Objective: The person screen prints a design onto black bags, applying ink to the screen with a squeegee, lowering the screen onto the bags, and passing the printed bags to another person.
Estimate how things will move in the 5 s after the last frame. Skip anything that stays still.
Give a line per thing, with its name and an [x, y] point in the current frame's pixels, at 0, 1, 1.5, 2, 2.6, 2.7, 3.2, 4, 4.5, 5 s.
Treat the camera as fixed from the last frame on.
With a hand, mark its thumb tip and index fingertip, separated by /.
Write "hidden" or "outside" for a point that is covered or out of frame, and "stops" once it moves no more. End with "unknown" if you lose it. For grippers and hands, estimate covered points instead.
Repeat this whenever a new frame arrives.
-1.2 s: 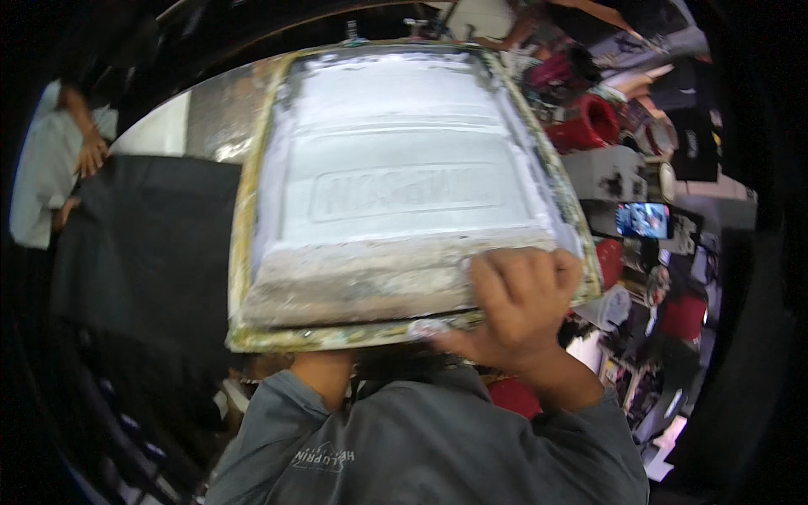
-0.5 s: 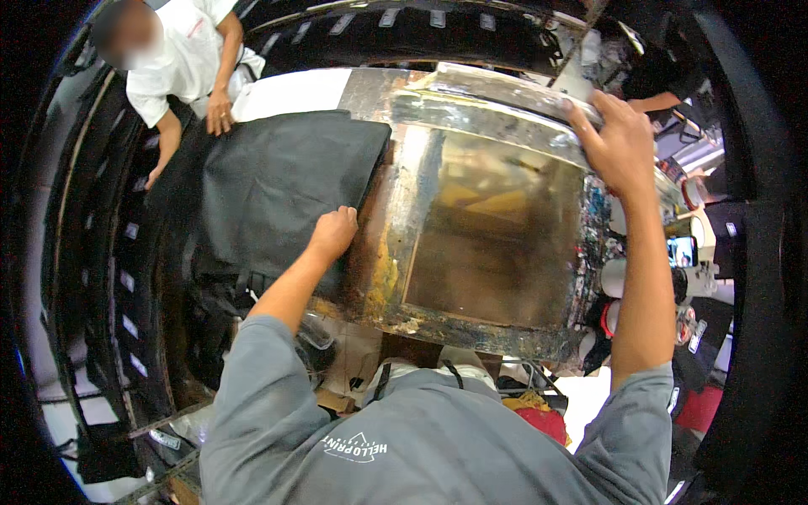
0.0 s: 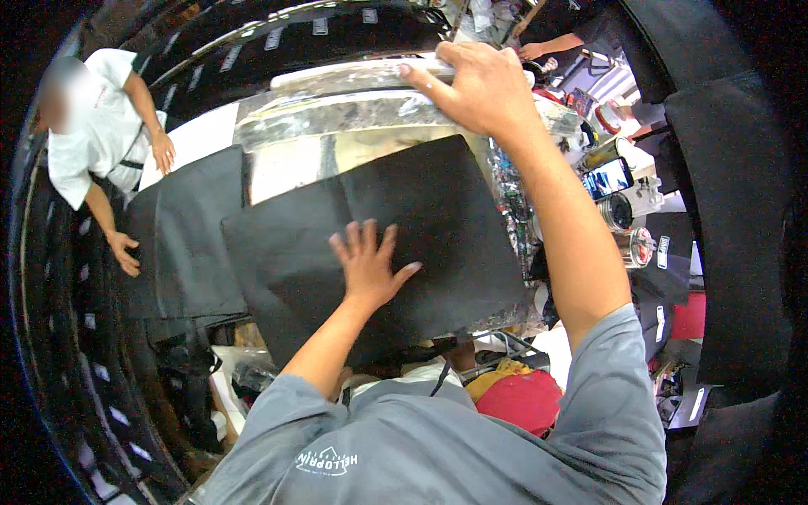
wood-framed printing screen: [385, 111] [397, 99] [396, 171] [396, 172] [396, 172] [396, 172] [396, 172] [393, 146] [389, 109] [365, 106]
wooden squeegee: [385, 76] [385, 62] [385, 221] [384, 152] [389, 167] [389, 179] [392, 218] [387, 194] [382, 65] [375, 63]
black tote bag: [376, 250] [393, 217] [393, 217] [393, 217] [393, 217] [393, 217] [393, 217] [393, 217] [392, 226] [243, 227]
left hand: [422, 264]/[395, 227] [338, 203]/[340, 149] [291, 259]/[338, 257] [310, 251]/[345, 273] [374, 176]/[352, 170] [376, 191]/[352, 183] [375, 235]/[352, 214] [326, 234]/[285, 216] [285, 246]/[257, 244] [121, 224]/[99, 230]
right hand: [407, 73]/[447, 62] [404, 68]/[441, 55] [432, 221]/[431, 195] [422, 156]/[419, 137] [427, 167]/[423, 159] [429, 180]/[424, 171] [432, 227]/[426, 208] [428, 201]/[437, 174] [414, 59]/[456, 60] [423, 61]/[454, 51]

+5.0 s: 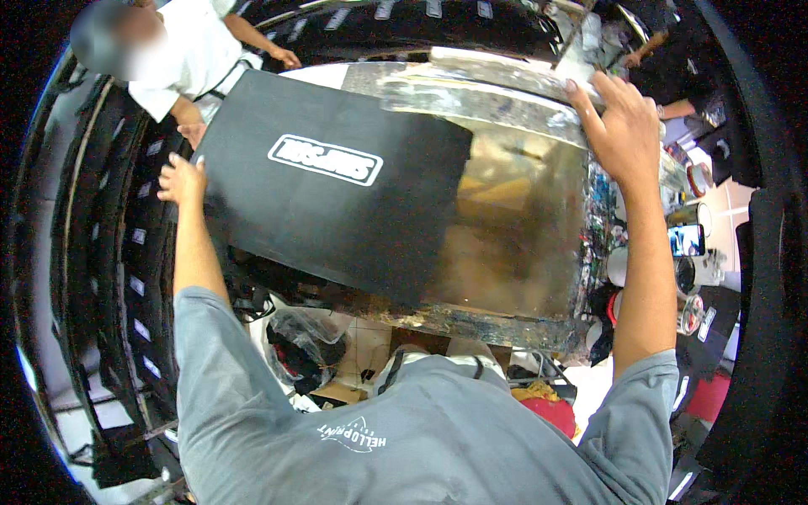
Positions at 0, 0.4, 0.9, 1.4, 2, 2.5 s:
wood-framed printing screen: [495, 110] [516, 137] [515, 140] [514, 141] [493, 131] [500, 120]
wooden squeegee: [518, 73] [508, 168] [506, 209] [505, 214] [506, 133] [510, 93]
black tote bag: [331, 187] [269, 122] stops
left hand: [203, 156]/[176, 156] [437, 214]/[466, 221] [443, 207]/[464, 205] [433, 207]/[454, 210] [375, 284]/[368, 283] [331, 204]/[322, 204]
right hand: [565, 88]/[590, 85] [545, 181]/[574, 166] [519, 234]/[550, 214] [515, 243]/[551, 217] [567, 146]/[592, 133] [568, 109]/[591, 111]

